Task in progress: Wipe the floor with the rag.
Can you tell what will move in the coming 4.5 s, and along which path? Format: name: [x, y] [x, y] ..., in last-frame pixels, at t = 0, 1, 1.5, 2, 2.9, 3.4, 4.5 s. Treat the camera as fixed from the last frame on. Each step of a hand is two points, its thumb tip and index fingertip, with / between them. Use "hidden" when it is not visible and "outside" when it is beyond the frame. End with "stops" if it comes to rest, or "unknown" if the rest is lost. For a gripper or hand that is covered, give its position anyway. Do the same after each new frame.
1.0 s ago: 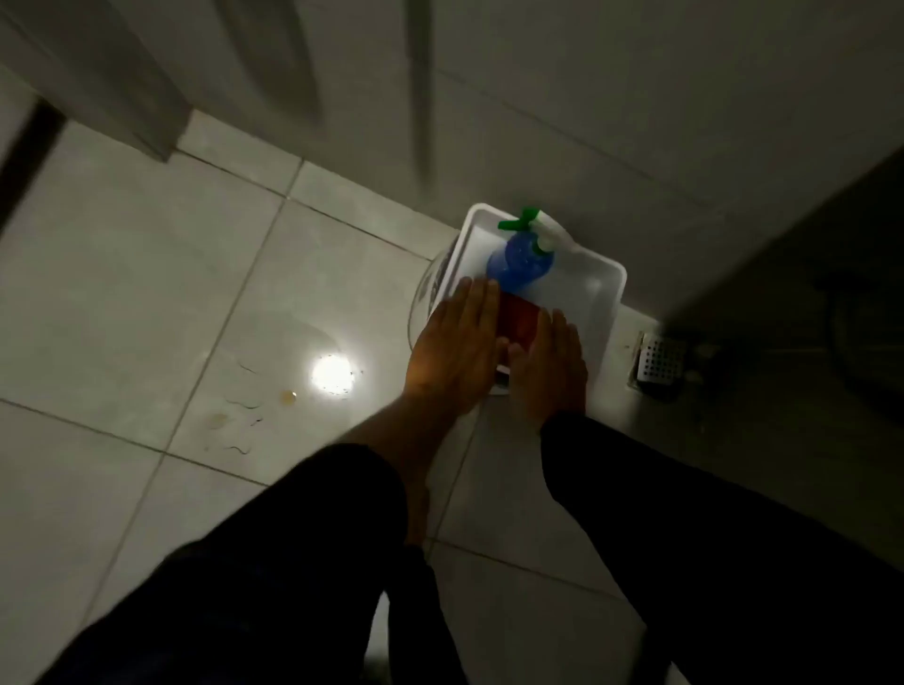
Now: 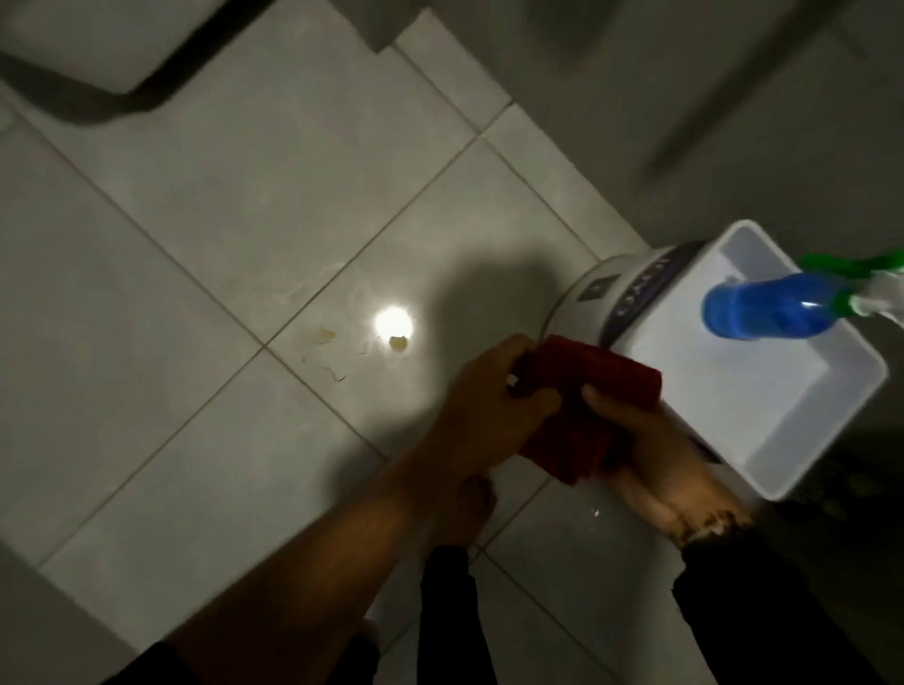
red rag: [582, 403] [320, 372] [313, 354] [377, 387] [308, 309] [339, 403] [414, 287]
left hand: [558, 391]/[552, 366] [266, 397]/[240, 373] [266, 398]/[240, 372] [265, 399]/[240, 373] [266, 399]/[241, 373] [263, 402]/[240, 374] [269, 402]/[246, 378]
right hand: [582, 396]/[561, 362] [302, 398]/[291, 360] [306, 389]/[301, 351] [355, 408]/[356, 363] [308, 333]/[295, 291] [320, 434]/[302, 400] [393, 301]/[403, 286]

